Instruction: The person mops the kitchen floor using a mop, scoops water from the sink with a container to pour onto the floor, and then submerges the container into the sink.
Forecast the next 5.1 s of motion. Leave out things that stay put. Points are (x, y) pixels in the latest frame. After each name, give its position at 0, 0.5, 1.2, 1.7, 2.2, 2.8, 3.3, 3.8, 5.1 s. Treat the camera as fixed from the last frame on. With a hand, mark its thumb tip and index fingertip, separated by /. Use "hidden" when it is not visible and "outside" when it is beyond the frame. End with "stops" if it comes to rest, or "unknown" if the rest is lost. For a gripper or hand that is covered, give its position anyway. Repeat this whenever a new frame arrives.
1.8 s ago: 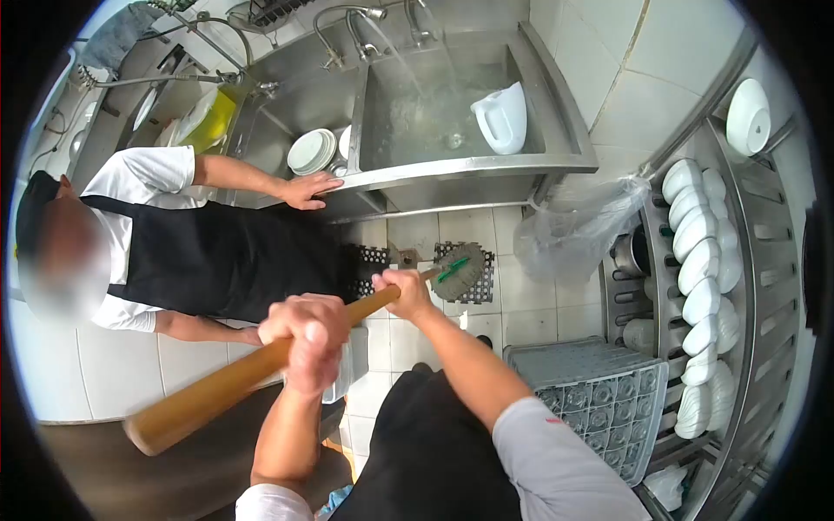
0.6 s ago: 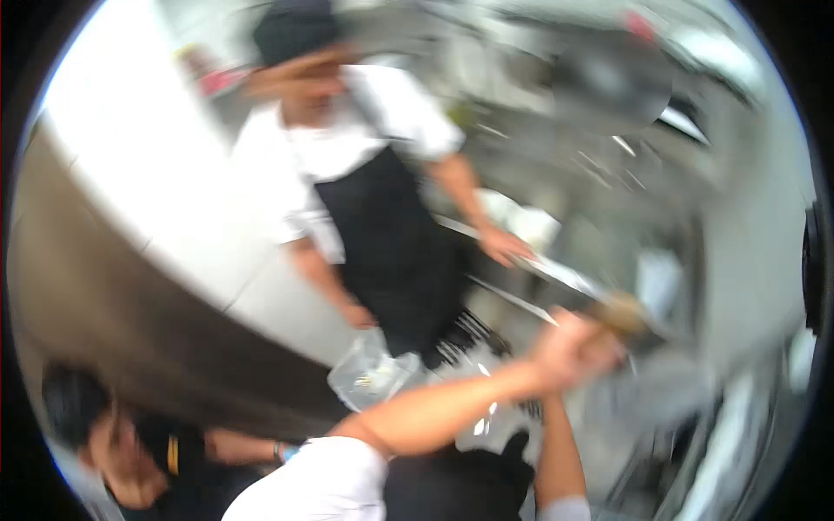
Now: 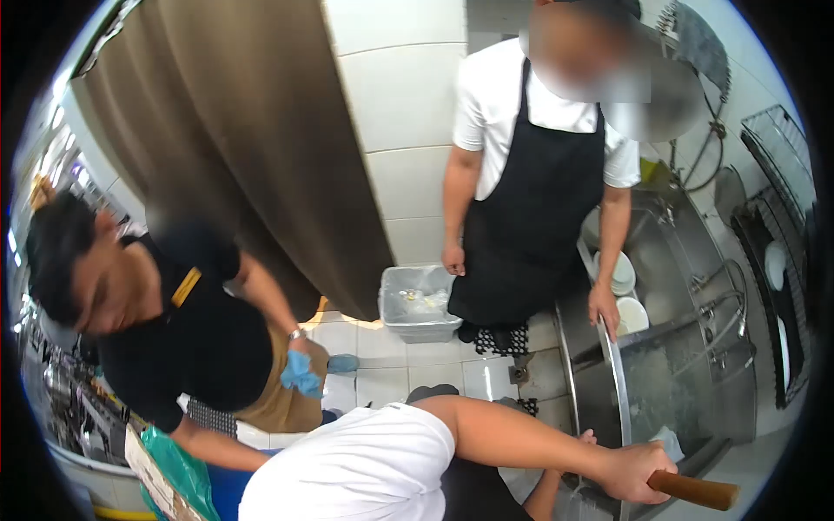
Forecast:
wooden-handled string mop: (671, 485) (644, 505) (606, 433) (603, 437) (601, 434) (609, 415) (591, 430) (621, 408) (569, 369)
left hand: (659, 495)/(649, 488) (664, 498)/(672, 485) (673, 451)/(660, 441) (670, 456)/(658, 444) (668, 449)/(653, 439) (675, 420)/(660, 409) (641, 424)/(633, 399) (710, 338)/(675, 342) (598, 347)/(574, 329)
right hand: (581, 429)/(583, 431) (601, 434)/(597, 439) (599, 417)/(592, 424) (597, 419)/(589, 425) (594, 416)/(587, 423) (600, 410)/(588, 414) (584, 402)/(580, 407) (605, 387)/(602, 392) (560, 368)/(549, 381)

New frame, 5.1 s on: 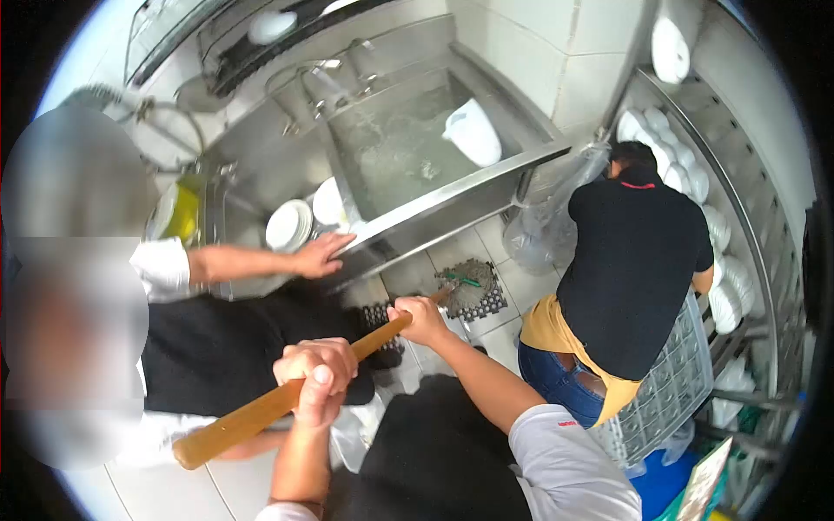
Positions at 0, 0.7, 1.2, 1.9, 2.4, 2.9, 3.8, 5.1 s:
wooden-handled string mop: (383, 333) (342, 437) (311, 501) (345, 463) (351, 431) (361, 397) (356, 393) (353, 433)
right hand: (389, 313)/(406, 321) (354, 403)/(379, 405) (324, 455)/(346, 456) (360, 414)/(377, 414) (358, 386)/(381, 390) (368, 361)/(386, 364) (374, 347)/(392, 350) (365, 377)/(382, 390)

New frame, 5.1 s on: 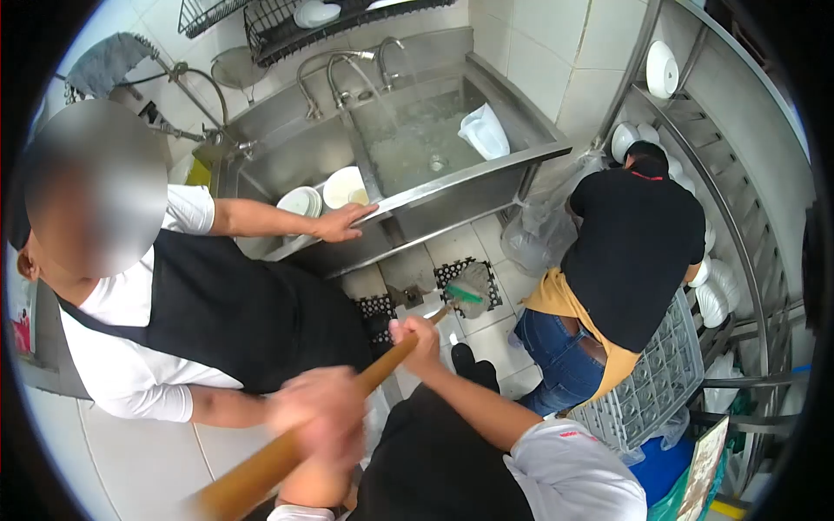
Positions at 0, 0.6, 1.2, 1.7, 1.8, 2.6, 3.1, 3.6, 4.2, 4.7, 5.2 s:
wooden-handled string mop: (395, 356) (375, 350) (389, 348) (350, 423) (344, 431) (389, 356) (412, 306) (421, 229) (444, 338) (422, 326) (443, 289)
left hand: (320, 429)/(326, 439) (265, 414)/(270, 429) (348, 383)/(328, 404) outside outside (375, 402)/(353, 414) (408, 301)/(392, 326) (430, 274)/(409, 302) unknown
right hand: (392, 322)/(407, 339) (379, 329)/(393, 334) (393, 315)/(406, 325) (352, 384)/(379, 390) (346, 390)/(375, 396) (378, 324)/(400, 333) (399, 293)/(409, 292) (410, 284)/(419, 279) (450, 258)/(453, 264) (428, 286)/(438, 292) (430, 276)/(442, 278)

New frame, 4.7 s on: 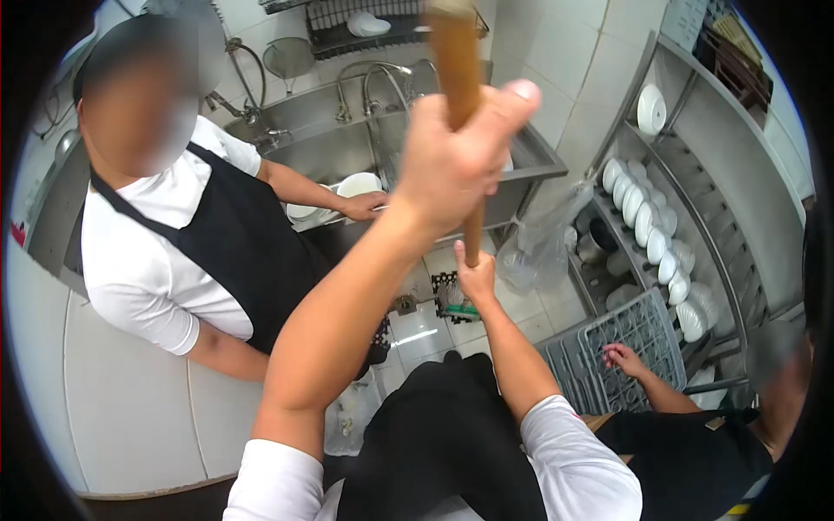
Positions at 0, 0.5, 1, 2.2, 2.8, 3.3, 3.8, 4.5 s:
wooden-handled string mop: (472, 238) (473, 239) (505, 192) (519, 141) (533, 155) (528, 171) (449, 346) (467, 276)
left hand: (525, 98)/(487, 152) (476, 168)/(460, 200) (540, 110)/(515, 137) (544, 46)/(538, 64) (588, 26)/(569, 50) outside/(591, 26) (396, 434)/(373, 446) (462, 280)/(441, 314)
right hand: (455, 245)/(461, 255) (448, 252)/(458, 255) (471, 236)/(475, 240) (484, 170)/(489, 178) (490, 179)/(496, 190) (483, 188)/(492, 203) (431, 355)/(443, 353) (435, 298)/(448, 299)

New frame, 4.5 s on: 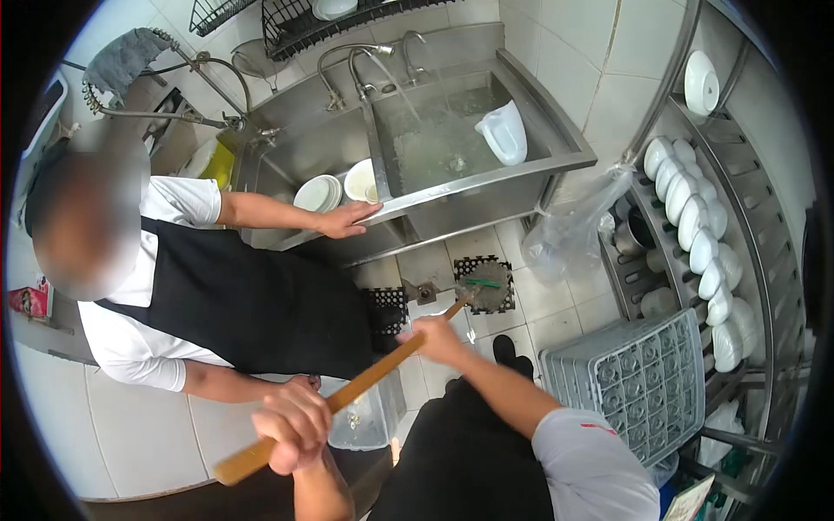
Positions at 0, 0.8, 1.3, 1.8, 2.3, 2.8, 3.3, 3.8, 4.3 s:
wooden-handled string mop: (401, 353) (482, 239) (488, 237) (522, 223) (531, 213) (538, 206) (588, 133) (629, 176) (617, 158)
white plastic jug scoop: (503, 134) (503, 134) (503, 134) (503, 134) (503, 134) (503, 134) (503, 134) (506, 131) (466, 143)
left hand: (261, 469)/(275, 468) (386, 273)/(377, 333) (467, 200)/(431, 271) unknown
right hand: (400, 341)/(417, 340) (448, 258)/(455, 270) (453, 270)/(464, 272) (464, 254)/(486, 266) (483, 246)/(484, 242) (487, 233)/(496, 240) (572, 123)/(569, 140) (612, 157)/(608, 172) (604, 141)/(599, 157)

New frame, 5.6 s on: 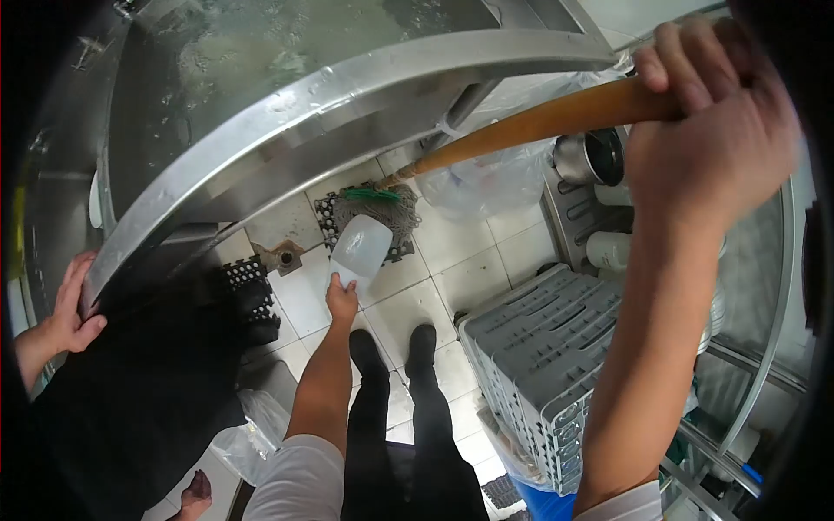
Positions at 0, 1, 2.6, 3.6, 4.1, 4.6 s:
wooden-handled string mop: (547, 121) (751, 76) hidden hidden hidden hidden
white plastic jug scoop: (361, 250) (266, 354) hidden hidden hidden hidden
left hand: (353, 282)/(342, 277) (247, 445)/(227, 419) unknown

